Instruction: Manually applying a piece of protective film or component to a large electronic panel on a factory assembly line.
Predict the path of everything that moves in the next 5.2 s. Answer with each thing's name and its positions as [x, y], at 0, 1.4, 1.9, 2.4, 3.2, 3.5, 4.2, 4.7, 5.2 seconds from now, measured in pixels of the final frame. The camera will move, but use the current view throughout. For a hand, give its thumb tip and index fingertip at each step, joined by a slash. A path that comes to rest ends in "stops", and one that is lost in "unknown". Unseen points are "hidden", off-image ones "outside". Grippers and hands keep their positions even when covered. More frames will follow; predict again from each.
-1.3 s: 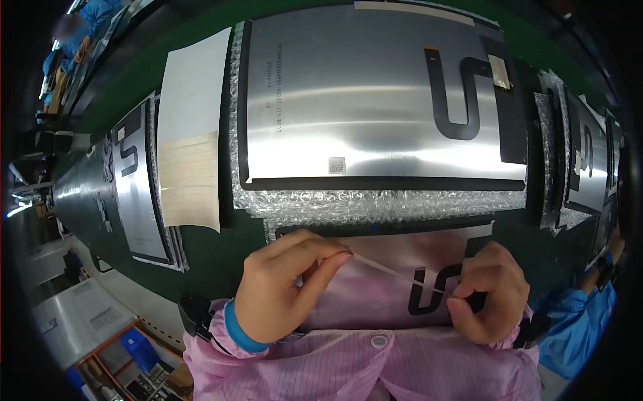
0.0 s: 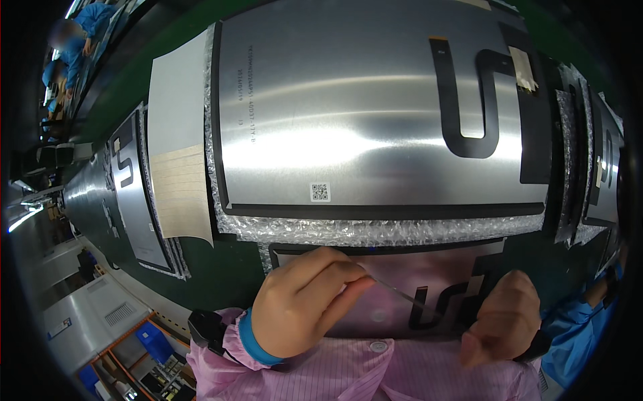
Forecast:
beige tape strip: [414, 300] hidden hidden hidden [427, 266] [429, 266] [430, 268] hidden hidden
left hand: [361, 285]/[357, 272] [360, 280]/[366, 263] [361, 270]/[364, 253] [346, 296]/[342, 280] [352, 279]/[364, 266] [343, 282]/[367, 269] [344, 288]/[374, 267] [360, 284]/[387, 264] [369, 286]/[394, 263]
right hand: [450, 339]/[473, 328] [473, 267]/[492, 263] [477, 264]/[492, 268] [476, 262]/[491, 267] [481, 263]/[495, 267] [475, 265]/[493, 259] [473, 261]/[492, 258] [471, 264]/[489, 259] [474, 266]/[487, 254]

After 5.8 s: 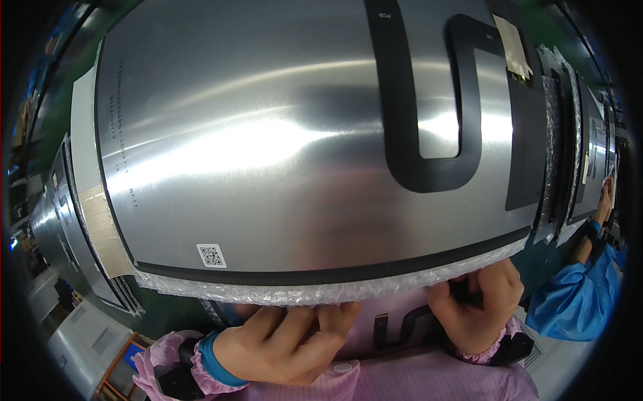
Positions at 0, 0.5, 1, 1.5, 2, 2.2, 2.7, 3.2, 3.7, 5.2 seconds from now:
beige tape strip: hidden hidden hidden hidden hidden [382, 285] [381, 282] [394, 280] hidden hidden
left hand: [320, 315]/[347, 290] [322, 305]/[351, 291] [329, 304]/[360, 284] [349, 302]/[381, 269] [330, 317]/[363, 282] [319, 340]/[314, 288] [318, 326]/[314, 288] [335, 326]/[340, 285] [351, 329]/[365, 279] [370, 307]/[401, 272]
right hand: [437, 278]/[451, 270] [435, 277]/[452, 267] [435, 277]/[451, 269] [433, 275]/[449, 270] [434, 275]/[450, 269] [435, 273]/[451, 269] [442, 268]/[459, 265] [435, 271]/[456, 267] [433, 272]/[454, 267] [451, 259]/[471, 249]

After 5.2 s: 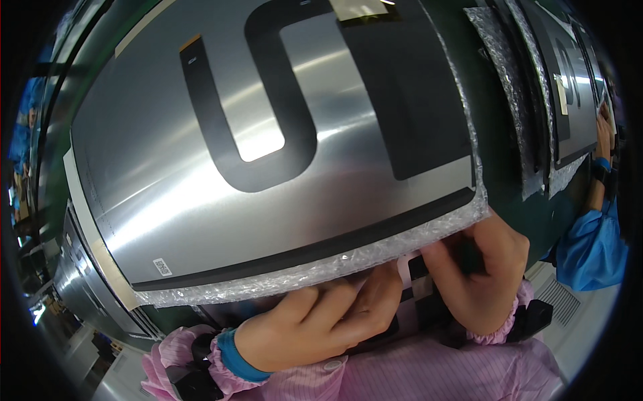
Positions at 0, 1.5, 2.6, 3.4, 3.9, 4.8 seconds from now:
beige tape strip: hidden [335, 274] [330, 285] [336, 325] stops
silver display panel on bubble wrap: [404, 306] [404, 306] [404, 306] [404, 306] [404, 306] [330, 315]
left hand: [347, 300]/[372, 260] [314, 339]/[295, 291] [330, 321]/[292, 283] [247, 306]/[173, 283] [250, 297]/[198, 275] [229, 283]/[210, 275]
right hand: [420, 238]/[439, 223] [407, 238]/[429, 225] [402, 198]/[432, 191] [424, 207]/[453, 163] [425, 198]/[444, 179] [445, 204]/[451, 203]

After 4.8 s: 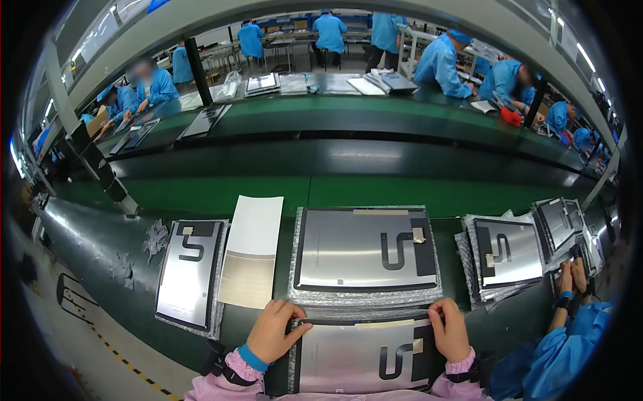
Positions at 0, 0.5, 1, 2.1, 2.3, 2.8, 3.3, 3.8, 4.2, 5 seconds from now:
silver display panel on bubble wrap: [364, 356] [359, 358] [363, 353] [364, 248] stops
silver display panel on bubble wrap: [189, 273] [189, 273] [189, 273] [189, 273] [190, 270] [189, 303] [194, 339] [217, 344] [335, 373] [352, 350]
left hand: [310, 326]/[301, 317] [293, 338]/[291, 318] [292, 338]/[283, 318] [285, 237]/[267, 222] [220, 301]/[190, 273] [220, 352]/[205, 329] [219, 395]/[200, 376] outside/[180, 376] [272, 373]/[281, 353] [282, 335]/[275, 310]
right hand: [431, 313]/[434, 313] [433, 329]/[432, 309] [440, 322]/[438, 310] [444, 210]/[449, 202] [406, 291]/[405, 283] [249, 360]/[251, 356] [207, 342]/[207, 336] [242, 369]/[236, 352] [411, 392]/[409, 374] [447, 351]/[453, 343]

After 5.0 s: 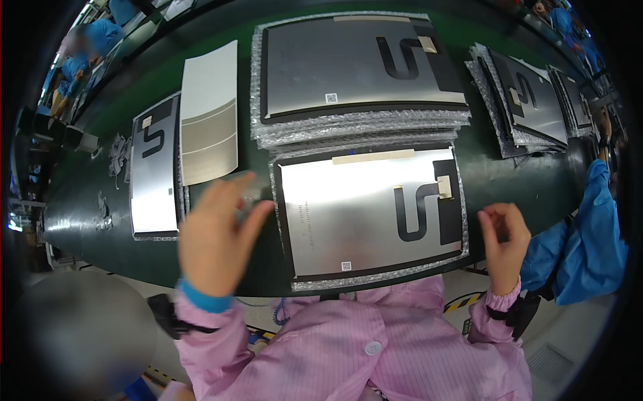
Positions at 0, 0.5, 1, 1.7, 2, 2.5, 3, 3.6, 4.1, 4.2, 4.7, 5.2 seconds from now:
left hand: [261, 209]/[242, 174] [312, 218]/[315, 178] [319, 212]/[321, 177] [325, 210]/[328, 181] [322, 209]/[324, 182] [320, 211]/[322, 184] [342, 200]/[336, 187] [355, 201]/[348, 185] [351, 198]/[343, 186] stops
right hand: [480, 215]/[486, 204] [421, 180]/[422, 171] [352, 196]/[351, 183] [356, 187]/[352, 177] [356, 186]/[352, 176] [354, 186]/[350, 176] [377, 178]/[377, 171] [385, 172]/[388, 169] [376, 175]/[379, 171] stops

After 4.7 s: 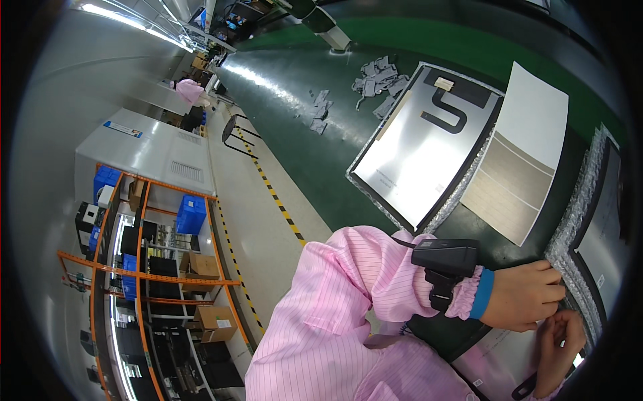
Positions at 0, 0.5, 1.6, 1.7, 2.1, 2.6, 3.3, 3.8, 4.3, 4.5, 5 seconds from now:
left hand: [532, 324]/[539, 310] [534, 326]/[542, 312] [518, 322]/[540, 308] [516, 322]/[540, 307] [514, 314]/[538, 303] stops

